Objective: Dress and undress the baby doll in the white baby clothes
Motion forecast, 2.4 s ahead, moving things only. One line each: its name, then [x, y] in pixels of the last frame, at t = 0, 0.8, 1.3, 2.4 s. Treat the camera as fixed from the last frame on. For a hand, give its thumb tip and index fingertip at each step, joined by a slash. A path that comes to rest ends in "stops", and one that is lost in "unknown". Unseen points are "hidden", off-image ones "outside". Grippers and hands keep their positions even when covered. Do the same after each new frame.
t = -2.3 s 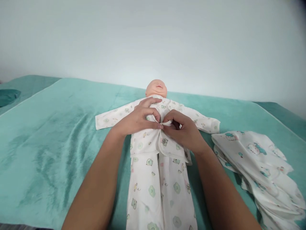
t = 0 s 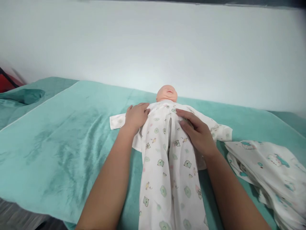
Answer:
baby doll: [166, 114] [164, 119] [184, 116] [170, 114]
white baby shirt with small green prints: [141, 131] [140, 134] [148, 133] [140, 130]
left hand: [147, 109]/[151, 106] [137, 112]/[141, 110] [133, 112]/[138, 107] [125, 107]/[119, 103]
right hand: [181, 122]/[177, 114] [146, 115]/[144, 110] [170, 103]/[163, 98] [198, 115]/[197, 110]

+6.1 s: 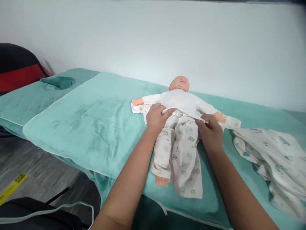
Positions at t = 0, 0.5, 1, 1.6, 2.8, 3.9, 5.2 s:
white baby pants with small green prints: [179, 150] [174, 148] [173, 151] [173, 151] [177, 145] [165, 196] [198, 189]
left hand: [173, 108]/[164, 116] [169, 130]/[164, 126] [167, 138]/[161, 134] [167, 159]/[162, 143] [172, 164]/[174, 140] unknown

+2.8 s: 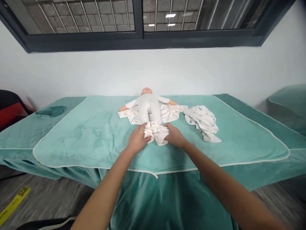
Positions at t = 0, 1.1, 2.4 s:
white baby pants with small green prints: [156, 133] [152, 165] [147, 131]
right hand: [162, 138]/[162, 131] [176, 152]/[169, 147] [150, 94]/[163, 98]

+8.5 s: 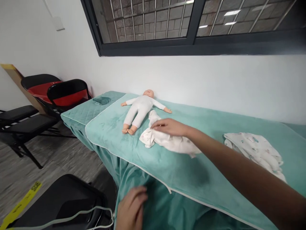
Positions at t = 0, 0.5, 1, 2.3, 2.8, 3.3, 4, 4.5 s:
white baby shirt with small green prints: [175, 142] [170, 146] [173, 129] hidden hidden hidden hidden hidden
white baby pants with small green prints: [147, 137] [152, 135] [165, 132] hidden hidden hidden hidden hidden
white baby shirt with teal prints: [256, 150] [256, 150] [256, 150] [256, 150] [256, 150] [271, 142] [301, 128] outside
white baby pants with teal prints: hidden hidden hidden hidden hidden hidden [252, 140] [268, 136]
left hand: [140, 191]/[149, 186] [154, 139]/[149, 134] [175, 141]/[162, 120] unknown
right hand: [158, 126]/[154, 127] [157, 141]/[153, 130] [177, 131]/[166, 122] [193, 150]/[191, 149] [203, 150]/[198, 147] [271, 166]/[276, 159] outside outside

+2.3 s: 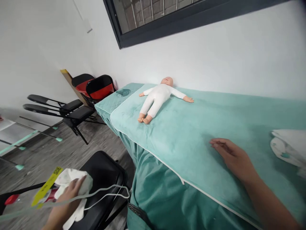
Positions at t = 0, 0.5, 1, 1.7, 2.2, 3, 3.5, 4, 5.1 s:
white baby shirt with teal prints: [292, 146] [292, 146] outside outside hidden [211, 118] [191, 148] [191, 145] [211, 139]
right hand: [215, 145]/[212, 143] [229, 147]/[223, 142] outside outside unknown

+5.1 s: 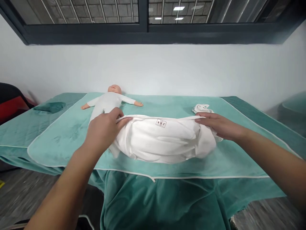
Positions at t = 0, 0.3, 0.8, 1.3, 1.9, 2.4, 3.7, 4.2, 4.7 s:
white baby shirt with teal prints: [162, 138] [163, 131] [162, 132] [159, 124] [159, 126] [159, 125] stops
left hand: [129, 118]/[122, 119] [135, 110]/[137, 108] [155, 121]/[154, 117] [152, 116]/[150, 108] [152, 117]/[151, 111] [151, 118]/[151, 109] [153, 118]/[152, 114] [152, 135]/[153, 130] [143, 143]/[146, 142]
right hand: [196, 121]/[194, 121] [189, 110]/[189, 112] [164, 119]/[163, 115] [163, 115]/[163, 109] [160, 117]/[161, 112] [162, 116]/[162, 112] [161, 116]/[164, 111] [164, 126]/[162, 121] [171, 138]/[171, 140]

